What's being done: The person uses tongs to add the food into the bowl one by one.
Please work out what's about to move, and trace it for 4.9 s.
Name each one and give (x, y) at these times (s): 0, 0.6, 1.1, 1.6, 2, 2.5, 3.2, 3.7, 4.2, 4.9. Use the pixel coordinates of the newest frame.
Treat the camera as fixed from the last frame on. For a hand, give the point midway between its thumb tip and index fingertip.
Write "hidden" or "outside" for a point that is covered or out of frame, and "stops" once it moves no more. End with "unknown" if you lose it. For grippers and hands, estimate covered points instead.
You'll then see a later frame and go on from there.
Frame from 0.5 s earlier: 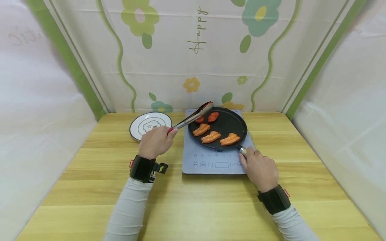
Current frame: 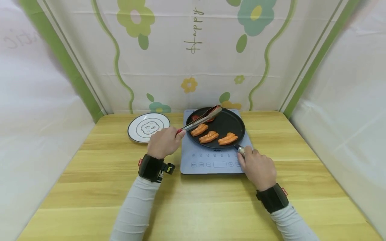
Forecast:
metal tongs with red handle: (198, 121) (206, 124) (209, 129) (210, 130) (209, 130) (209, 130) (205, 125) (200, 114) (195, 115) (173, 116)
red chicken wing piece: (215, 110) (223, 114) (224, 120) (224, 123) (223, 123) (221, 123) stops
left hand: (179, 138) (188, 140) (192, 142) (194, 143) (194, 142) (193, 142) (190, 139) (185, 134) (178, 134) (157, 137)

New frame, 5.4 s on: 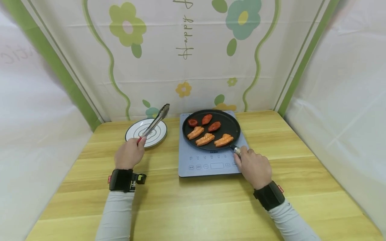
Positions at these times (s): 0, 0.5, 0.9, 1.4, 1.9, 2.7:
metal tongs with red handle: (153, 125) (143, 131) (140, 135) (139, 139) (141, 139) hidden
left hand: (140, 146) (130, 151) (128, 155) (128, 159) (130, 158) unknown

